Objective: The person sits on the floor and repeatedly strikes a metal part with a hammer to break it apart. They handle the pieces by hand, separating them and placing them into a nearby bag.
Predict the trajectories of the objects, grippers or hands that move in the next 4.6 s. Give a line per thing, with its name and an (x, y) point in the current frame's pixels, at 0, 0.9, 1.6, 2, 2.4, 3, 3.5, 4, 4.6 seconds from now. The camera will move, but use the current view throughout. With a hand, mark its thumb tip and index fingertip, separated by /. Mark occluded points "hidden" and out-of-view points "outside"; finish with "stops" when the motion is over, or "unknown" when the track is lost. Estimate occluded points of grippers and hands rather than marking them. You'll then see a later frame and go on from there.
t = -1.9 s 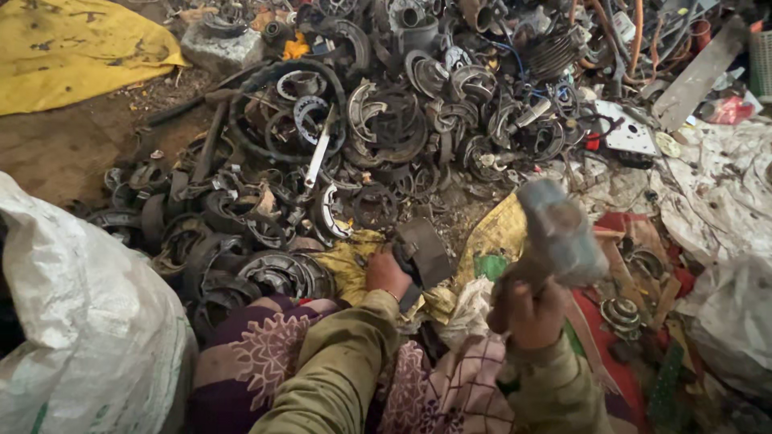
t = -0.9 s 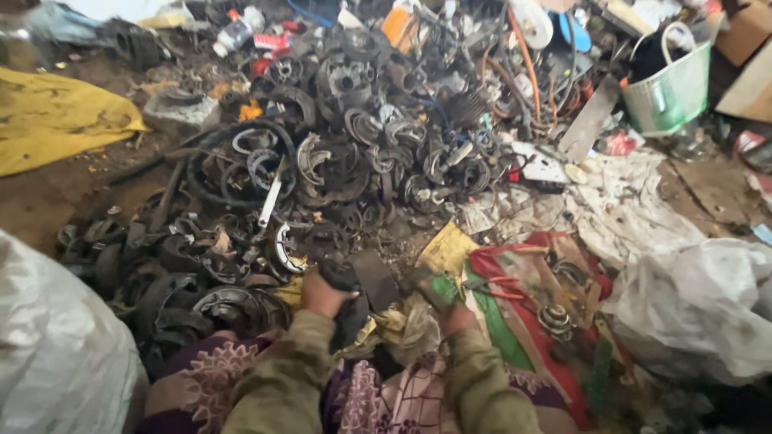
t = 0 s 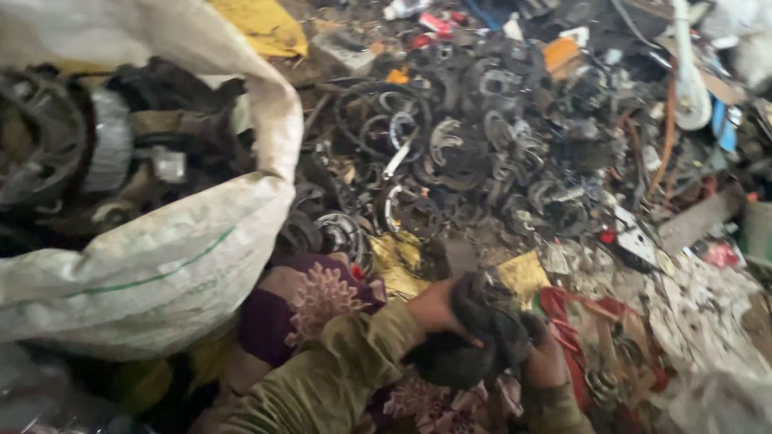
black cloth rag: (473, 332) (466, 308) (459, 331) (454, 331) (440, 298) (419, 279) (460, 318) (467, 312) (469, 310)
curved metal brake shoe: hidden hidden (425, 180) (484, 194) (576, 287) (544, 343) (493, 331) (491, 311) (485, 308)
left hand: (474, 345)/(483, 289) (453, 301)/(455, 290) (450, 306)/(447, 298) (440, 311)/(446, 293) (424, 295)/(436, 267) (407, 285)/(412, 249) (447, 341)/(459, 276) (445, 319)/(472, 273) (460, 328)/(478, 281)
right hand: (515, 331)/(515, 314) (443, 200)/(456, 183) (424, 195)/(421, 185) (497, 229)/(498, 214) (582, 335)/(594, 332) (561, 365)/(552, 358) (497, 335)/(493, 329) (507, 315)/(496, 314) (497, 313)/(486, 310)

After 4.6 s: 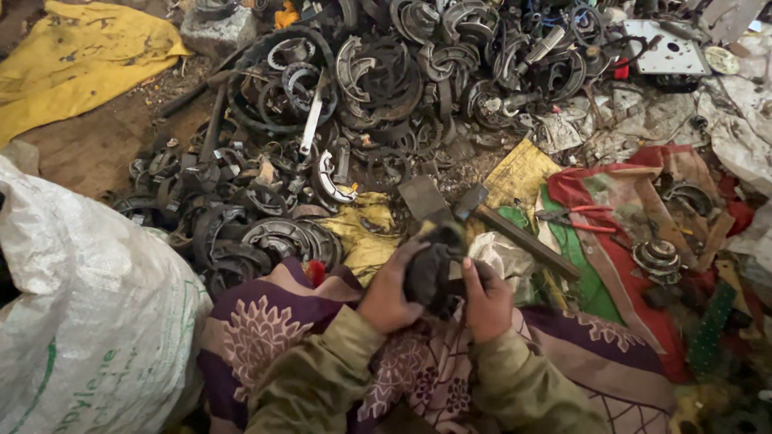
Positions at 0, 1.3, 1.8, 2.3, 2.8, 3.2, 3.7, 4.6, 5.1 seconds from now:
black cloth rag: (432, 275) (399, 269) (424, 304) (429, 292) (447, 276) (433, 275) (435, 257) (433, 247) (437, 274)
curved metal brake shoe: (451, 265) (417, 241) (451, 264) (465, 257) (530, 257) hidden hidden hidden hidden
curved metal brake shoe: hidden hidden hidden hidden hidden hidden hidden (494, 95) (552, 235)
left hand: (422, 305)/(424, 241) (391, 272)/(377, 233) (420, 311)/(424, 259) (425, 301)/(423, 253) (432, 276)/(422, 236) (436, 281)/(424, 248) (435, 261)/(415, 228) (428, 242)/(417, 215) (409, 274)/(420, 231)
right hand: (469, 263)/(461, 260) (470, 269)/(444, 273) (462, 276)/(460, 256) (473, 270)/(479, 246) (538, 260)/(551, 234) (431, 198)/(440, 154) (447, 143)/(457, 106) (492, 122)/(510, 89) (576, 285)/(584, 267)

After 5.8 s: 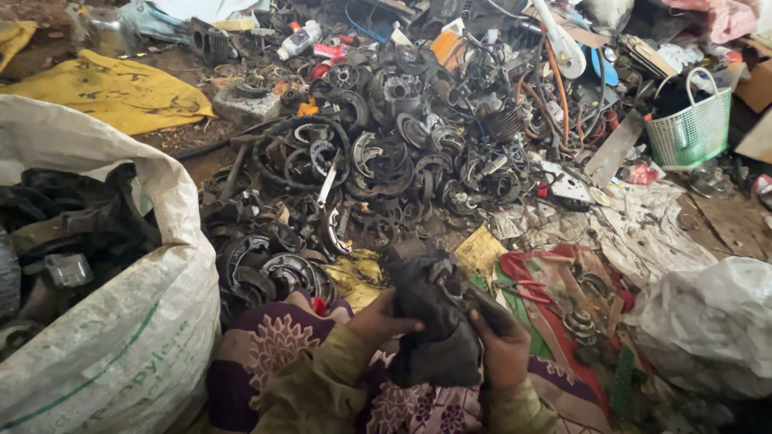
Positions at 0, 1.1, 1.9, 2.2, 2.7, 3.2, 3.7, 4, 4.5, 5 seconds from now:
short-handled sledgehammer: (482, 297) (482, 297) (475, 267) (469, 260) (460, 262) (455, 265) (457, 245) (513, 175) (455, 195) (523, 179)
black cloth rag: (432, 323) (416, 325) (396, 278) (397, 271) stops
curved metal brake shoe: (451, 285) (436, 309) hidden hidden hidden hidden hidden hidden hidden hidden
left hand: (419, 326)/(424, 296) (426, 336)/(425, 286) (402, 276)/(388, 249) (401, 268)/(390, 255) (400, 266)/(389, 249) (403, 265)/(394, 255) (403, 261)/(394, 252) stops
right hand: (473, 316)/(477, 299) (428, 327)/(434, 303) (473, 305)/(476, 301) (473, 294)/(478, 287) (474, 293)/(482, 279) (465, 296)/(482, 287) (467, 276)/(478, 281) (505, 211)/(501, 210) (445, 234)/(447, 226) (532, 218)/(536, 214)

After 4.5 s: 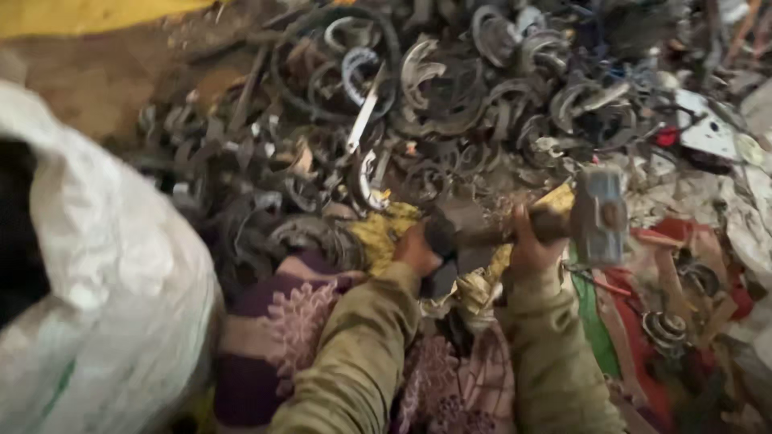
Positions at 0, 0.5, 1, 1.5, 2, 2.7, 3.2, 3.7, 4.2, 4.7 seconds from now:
short-handled sledgehammer: (561, 223) (714, 240) (577, 292) (691, 272) (596, 318) (524, 278) (478, 250) (706, 256) (625, 229) (509, 248)
right hand: (519, 233)/(525, 223) (682, 269)/(693, 264) (524, 263)/(524, 263) (583, 264)/(593, 261) (551, 289)/(556, 291) (512, 307)/(529, 299) (474, 276)/(489, 284) (591, 279)/(589, 265) (576, 275)/(572, 269) (511, 269)/(513, 279)

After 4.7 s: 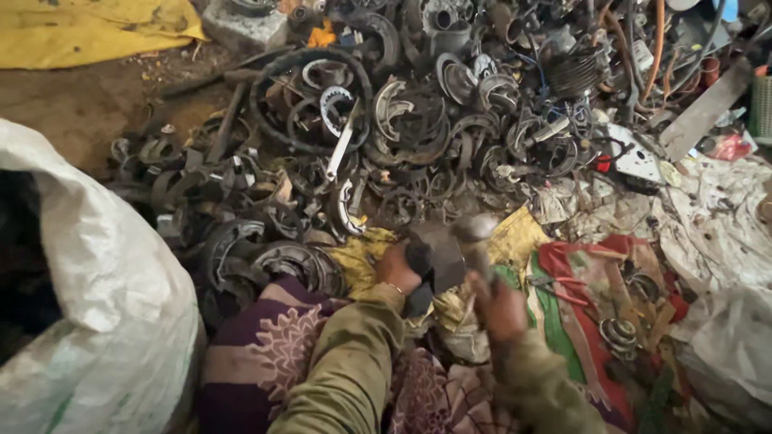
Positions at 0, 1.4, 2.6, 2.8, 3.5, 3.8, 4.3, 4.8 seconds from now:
short-handled sledgehammer: (476, 253) (590, 240) (502, 255) (676, 276) (624, 262) (445, 257) (661, 296) (571, 259)
left hand: (428, 253)/(420, 245) (426, 264)/(412, 240) (428, 260)/(414, 244) (430, 260)/(415, 246) (425, 262)/(412, 249) (426, 269)/(412, 245) (427, 261)/(412, 245) (423, 256)/(411, 241)
right hand: (479, 273)/(481, 283) (553, 276)/(545, 272) (493, 280)/(507, 292) (549, 292)/(544, 290) (541, 287)/(530, 285) (450, 284)/(460, 289) (511, 277)/(505, 281) (556, 278)/(537, 287)

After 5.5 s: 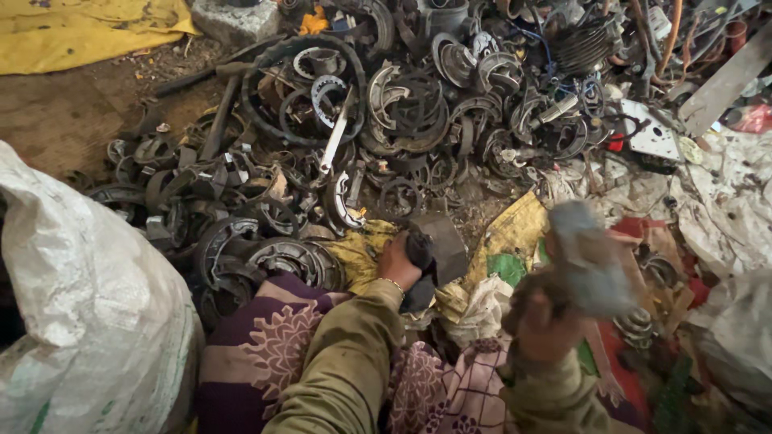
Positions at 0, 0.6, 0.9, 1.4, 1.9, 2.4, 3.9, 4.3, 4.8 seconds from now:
short-handled sledgehammer: (573, 271) (513, 315) (515, 343) (517, 344) (517, 344) (517, 344) (517, 344) (517, 344) (500, 306)
black cloth rag: (419, 263) (411, 305) (407, 387) outside outside (449, 415) (436, 398) (404, 279) (416, 254)
curved metal brake shoe: hidden hidden (433, 347) (467, 427) outside (483, 385) hidden hidden hidden
left hand: (422, 255)/(410, 231) (422, 308)/(416, 263) (408, 407)/(408, 335) outside/(428, 350) outside outside/(455, 351) (457, 422)/(453, 345) (399, 280)/(397, 248) (408, 264)/(402, 229)
right hand: (542, 292)/(543, 282) (504, 300)/(501, 308) (491, 332)/(500, 321) outside outside/(513, 396) (465, 421)/(487, 390) (442, 394)/(449, 360) (506, 324)/(516, 303) (488, 302)/(489, 310)

